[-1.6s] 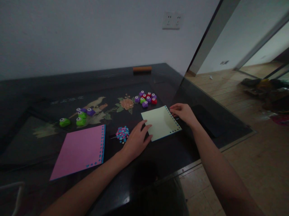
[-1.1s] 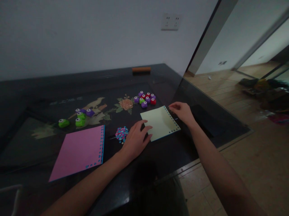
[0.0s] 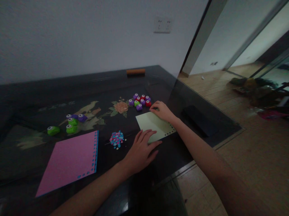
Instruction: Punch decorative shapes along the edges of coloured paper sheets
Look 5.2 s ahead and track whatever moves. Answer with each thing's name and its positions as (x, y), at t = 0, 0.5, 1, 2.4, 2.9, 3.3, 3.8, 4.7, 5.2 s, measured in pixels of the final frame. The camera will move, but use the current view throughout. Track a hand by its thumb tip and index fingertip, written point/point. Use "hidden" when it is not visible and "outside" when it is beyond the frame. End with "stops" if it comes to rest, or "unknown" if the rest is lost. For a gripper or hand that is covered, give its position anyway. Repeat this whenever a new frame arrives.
left hand: (155, 150)/(162, 143) (171, 146)/(172, 137) (171, 147)/(173, 138) (149, 153)/(155, 142) (136, 125)/(136, 118) (135, 124)/(137, 117) (135, 125)/(138, 118) (60, 134)/(66, 130) (64, 141)/(70, 137)
right hand: (151, 110)/(150, 111) (152, 109)/(152, 110) (153, 109)/(152, 110) (151, 107)/(149, 108) (167, 110)/(165, 112) (166, 110)/(164, 112) (166, 110)/(164, 113) (167, 108)/(166, 110) (138, 108)/(139, 111)

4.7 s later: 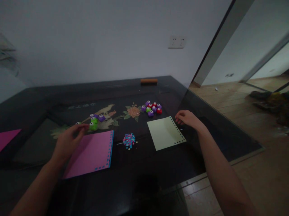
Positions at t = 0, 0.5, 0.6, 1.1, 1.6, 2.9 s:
light pink paper sheet: (92, 152) (92, 152) (92, 152) (92, 152) (92, 151) (97, 128)
left hand: (86, 128)/(90, 126) (88, 135)/(92, 132) (88, 136)/(91, 133) (90, 145)/(91, 133) (90, 146)/(90, 135) (95, 137)/(99, 132)
right hand: (178, 117)/(176, 119) (151, 113)/(152, 116) (135, 122)/(134, 123) (107, 144)/(110, 130) (109, 141)/(108, 132) (112, 116)/(116, 117)

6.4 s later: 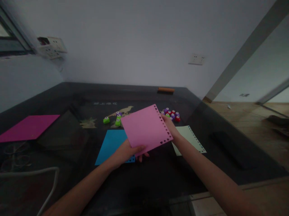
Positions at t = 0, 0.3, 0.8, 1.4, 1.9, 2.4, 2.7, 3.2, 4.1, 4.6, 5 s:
light pink paper sheet: (146, 129) (140, 124) (134, 122) (136, 123) (139, 127) (139, 128) stops
purple craft punch: hidden (166, 133) (158, 139) stops
left hand: (148, 145)/(148, 145) (145, 139)/(145, 146) (144, 139)/(143, 150) (144, 141)/(143, 153) (145, 144)/(142, 155) (145, 145)/(144, 155) (146, 145)/(144, 155) (146, 145)/(144, 155) (146, 145)/(145, 152) stops
right hand: (155, 116)/(153, 114) (163, 134)/(161, 126) (158, 142)/(155, 135) (157, 143)/(156, 136) (156, 143)/(156, 138) (157, 142)/(157, 138) (157, 142)/(157, 139) (156, 142)/(157, 137) stops

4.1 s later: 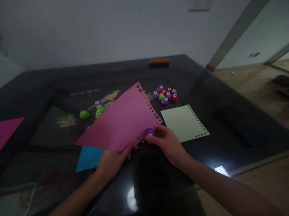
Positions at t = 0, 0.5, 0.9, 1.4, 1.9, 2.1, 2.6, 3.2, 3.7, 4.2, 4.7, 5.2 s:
light pink paper sheet: (121, 122) (122, 122) (122, 122) (121, 123) (121, 123) (121, 123) (119, 122) (122, 119) (117, 118) (114, 116) (106, 113) (103, 112)
purple craft punch: (149, 133) (149, 133) (149, 133) (149, 133) (149, 134) (150, 133) (150, 133) (148, 133) (145, 132) (141, 129) (142, 127) (145, 129)
left hand: (133, 141)/(135, 148) (133, 141)/(135, 148) (134, 141)/(135, 149) (133, 142)/(135, 150) (134, 142)/(135, 150) (134, 141)/(135, 150) (134, 143)/(131, 158) (133, 138)/(133, 151) (132, 137)/(133, 145) (127, 136)/(130, 145) (123, 132)/(128, 137) (122, 131)/(126, 137)
right hand: (145, 138)/(145, 128) (145, 138)/(145, 127) (145, 138)/(145, 128) (145, 137)/(145, 127) (145, 138)/(145, 127) (145, 137)/(145, 127) (145, 137)/(145, 127) (144, 136)/(145, 128) (140, 136)/(141, 126) (137, 135)/(138, 126) (143, 123)/(137, 126) (145, 121)/(138, 130)

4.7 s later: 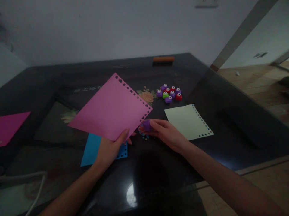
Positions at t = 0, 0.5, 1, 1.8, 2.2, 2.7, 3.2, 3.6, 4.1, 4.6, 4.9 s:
light pink paper sheet: (112, 110) (109, 108) (110, 108) (113, 109) (113, 109) (117, 107) (119, 109) (122, 110) (124, 111) stops
purple craft punch: (147, 125) (150, 127) (149, 134) (149, 138) (153, 124) (159, 116) (169, 108) (192, 94) (180, 82) (174, 85) (174, 86)
left hand: (128, 129)/(132, 134) (126, 128)/(130, 134) (126, 128)/(130, 135) (128, 129)/(131, 138) (126, 129)/(125, 142) (124, 127)/(122, 140) (125, 127)/(122, 140) (126, 128)/(123, 142) (128, 128)/(125, 143) stops
right hand: (149, 121)/(142, 124) (150, 119)/(143, 127) (146, 128)/(143, 136) (147, 148)/(140, 136) (151, 128)/(147, 119) (154, 124)/(155, 110) (165, 114)/(165, 104) (188, 96)/(189, 93) (177, 84)/(178, 80) (172, 83)/(173, 82) (175, 82)/(174, 82)

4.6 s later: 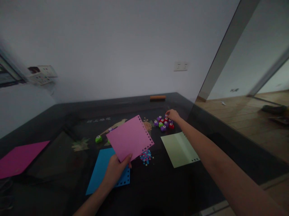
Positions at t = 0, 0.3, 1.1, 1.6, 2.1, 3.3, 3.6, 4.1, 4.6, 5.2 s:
light pink paper sheet: (131, 139) (130, 138) (148, 145) (154, 142) (171, 131) (181, 145) (181, 146) (181, 147) stops
left hand: (131, 153)/(129, 166) (131, 152)/(130, 165) (145, 159)/(142, 174) (149, 157)/(147, 164) (156, 162)/(160, 166) (169, 167)/(171, 157) stops
right hand: (165, 115)/(166, 114) (168, 114)/(167, 114) (169, 140)/(163, 141) (169, 144)/(167, 141) (185, 133)/(184, 130) (190, 142)/(190, 138) (190, 142)/(190, 138) (190, 143)/(190, 138) (191, 142)/(190, 135) (193, 143)/(192, 138)

